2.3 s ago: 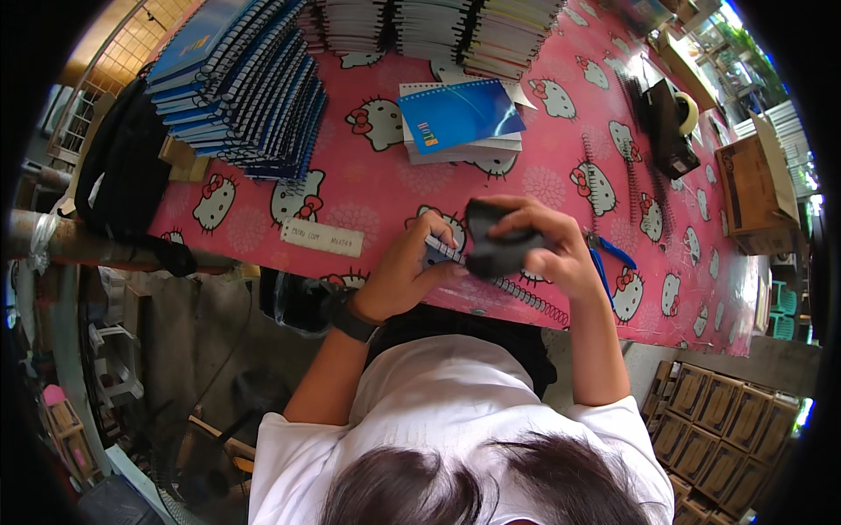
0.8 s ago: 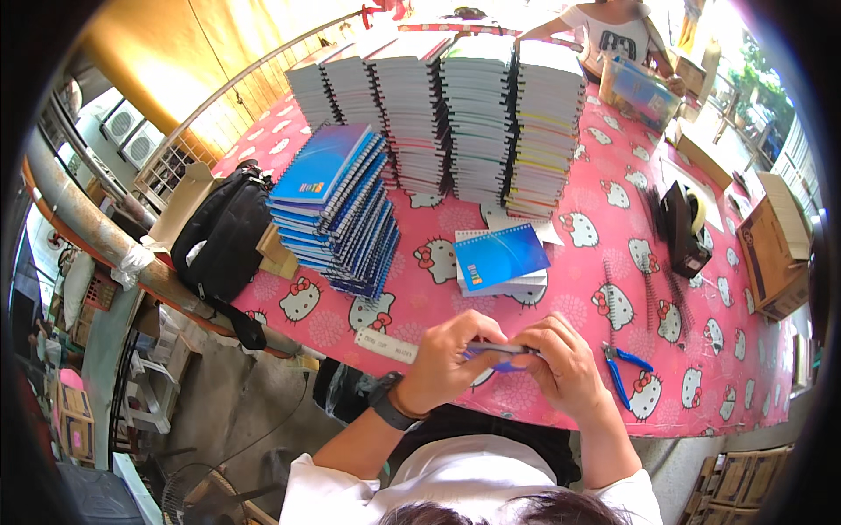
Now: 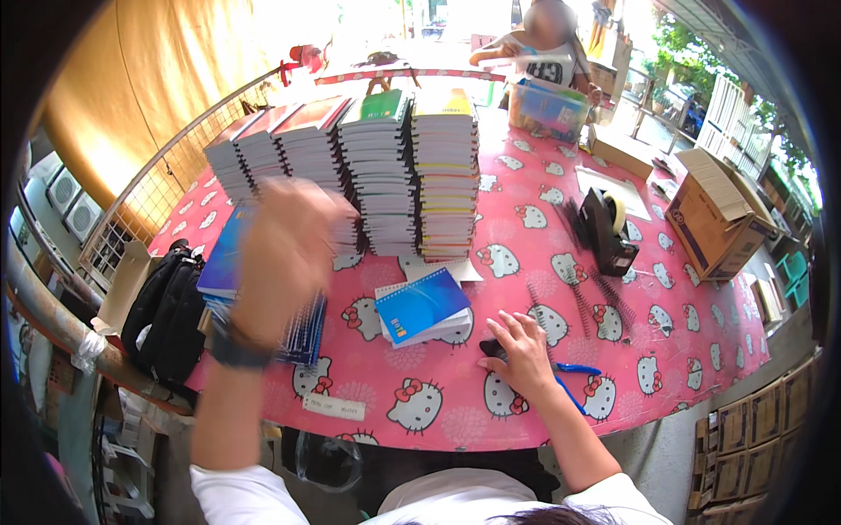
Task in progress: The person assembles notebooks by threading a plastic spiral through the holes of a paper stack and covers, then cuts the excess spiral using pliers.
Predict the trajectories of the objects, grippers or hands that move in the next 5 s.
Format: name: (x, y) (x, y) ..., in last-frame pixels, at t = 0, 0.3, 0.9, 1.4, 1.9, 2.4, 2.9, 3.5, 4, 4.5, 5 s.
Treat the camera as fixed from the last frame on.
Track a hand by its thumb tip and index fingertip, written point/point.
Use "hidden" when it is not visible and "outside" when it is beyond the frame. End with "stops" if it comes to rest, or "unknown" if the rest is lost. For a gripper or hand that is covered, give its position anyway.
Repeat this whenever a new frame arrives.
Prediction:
blue notebook with punched pages: (422, 304) (422, 304) (419, 298) (419, 299) (417, 298) (438, 329) (421, 364) (421, 378) (417, 377) (425, 384) (425, 382)
black rubber pad: (497, 349) (495, 344) (514, 351) stops
left hand: (338, 238)/(342, 215) (416, 334)/(415, 304) (414, 331)/(407, 310) (413, 332)/(407, 312) (410, 322)/(406, 307) (411, 359)/(422, 341) (394, 390)/(377, 340) (396, 385)/(389, 374) (399, 381)/(385, 360) (422, 388)/(416, 361) (421, 389)/(444, 370)
right hand: (481, 364)/(488, 325) (493, 359)/(489, 325) (478, 326)/(476, 310) (477, 326)/(472, 313) (477, 326)/(471, 312) (481, 312)/(461, 317) (454, 362)/(448, 344) (510, 248)/(505, 237) (442, 362)/(440, 350) (441, 368)/(440, 355) (568, 293)/(574, 287)

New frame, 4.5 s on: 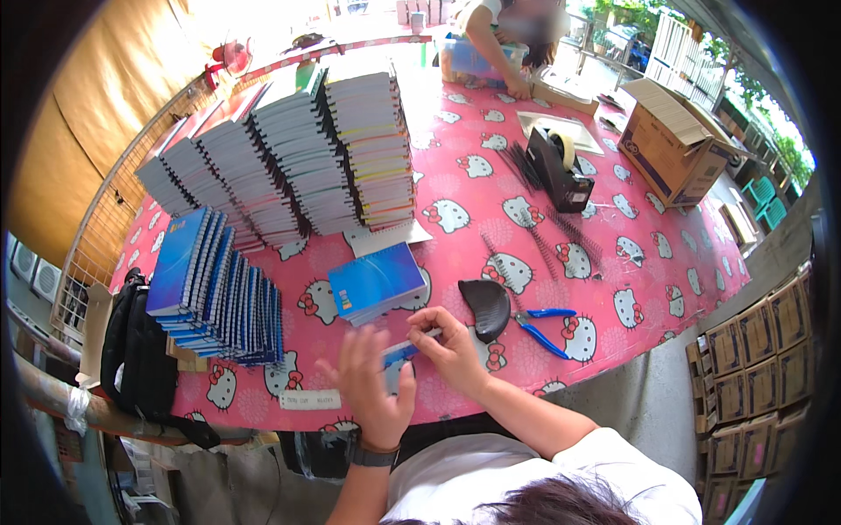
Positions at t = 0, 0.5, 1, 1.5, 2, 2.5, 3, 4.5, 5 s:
black plastic spiral coil: hidden (534, 228) (535, 223) (510, 263) (466, 328) (462, 336) (462, 339) hidden hidden
left hand: (395, 359)/(383, 332) (396, 360)/(415, 336) (406, 355)/(421, 334) (423, 348)/(423, 333) (428, 347)/(423, 337) (429, 350)/(424, 340) (428, 355)/(426, 343) (437, 369)/(425, 360) (436, 368)/(423, 358)
right hand: (411, 334)/(408, 321) (532, 236)/(537, 229) (530, 227)/(535, 224) (485, 297)/(468, 278) (456, 333)/(446, 328) (455, 347)/(441, 331) (458, 347)/(446, 330) (445, 369)/(431, 347) (447, 371)/(428, 345)

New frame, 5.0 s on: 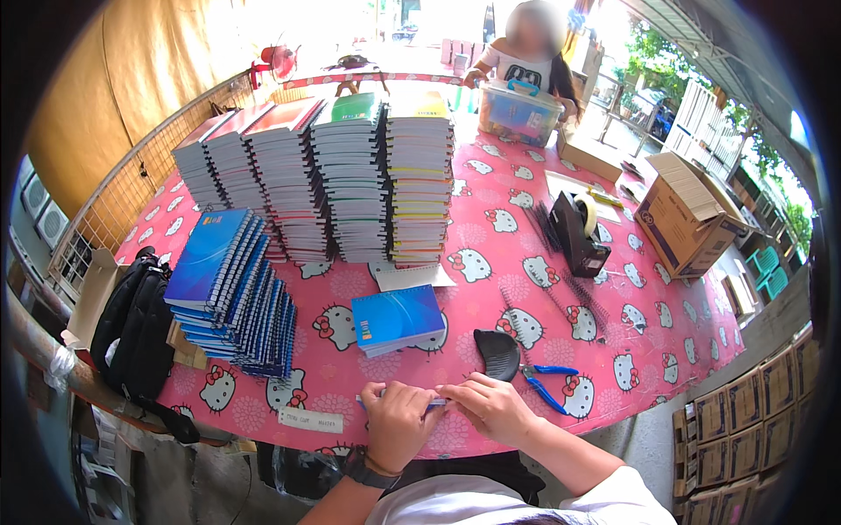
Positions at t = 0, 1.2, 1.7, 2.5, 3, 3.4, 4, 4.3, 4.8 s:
blue notebook with punched pages: (405, 403) (420, 388) (418, 392) (414, 413) (426, 413) (425, 408) (426, 395) stops
black rubber pad: (497, 353) (497, 353) (497, 353) (492, 359) (471, 411) (462, 401) (453, 394) (448, 399) (476, 356)
black plastic spiral coil: hidden (465, 382) (455, 391) (478, 425) (490, 427) (485, 414) (445, 388) (438, 388) (440, 380)
left hand: (442, 408)/(432, 398) (440, 389)/(431, 379) (442, 394)/(434, 388) (431, 417)/(425, 404) (438, 415)/(427, 403) (444, 416)/(435, 379) (437, 396)/(433, 380) (432, 395)/(430, 384) (423, 389)/(418, 376)
right hand: (454, 413)/(441, 386) (455, 390)/(456, 373) (451, 398)/(449, 379) (494, 397)/(474, 351) (497, 411)/(468, 401) (513, 399)/(467, 398) (475, 424)/(468, 404) (473, 435)/(464, 422) (492, 386)/(490, 362)

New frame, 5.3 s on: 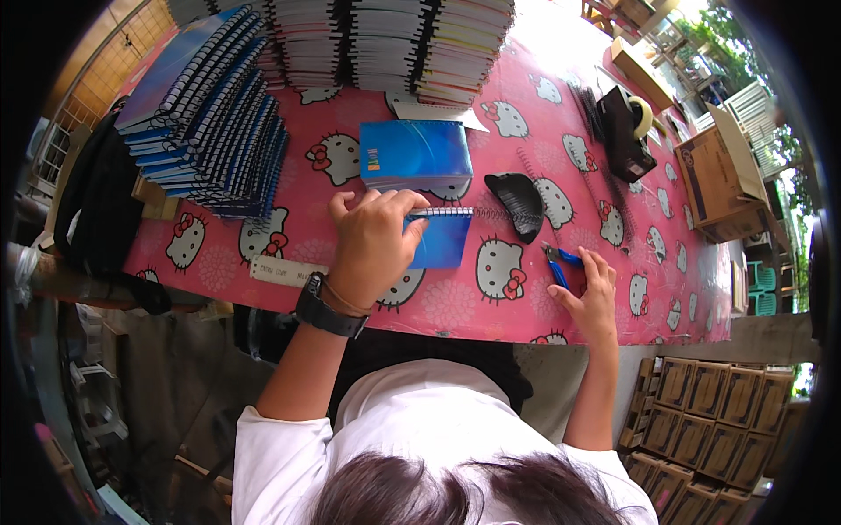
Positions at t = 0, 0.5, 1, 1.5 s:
blue notebook with punched pages: (427, 238) (440, 248) (450, 268) (447, 270)
blue-handled pliers: (560, 264) (533, 253) (488, 238) (524, 236)
black plastic spiral coil: (447, 211) (454, 228) (455, 245) (459, 241)
left hand: (423, 221)/(422, 207) (433, 237)/(437, 212) (453, 252)/(456, 240) (445, 246)/(446, 234)
right hand: (551, 286)/(583, 251) (514, 251)/(525, 223) (470, 257)/(478, 225) (487, 246)/(501, 213)

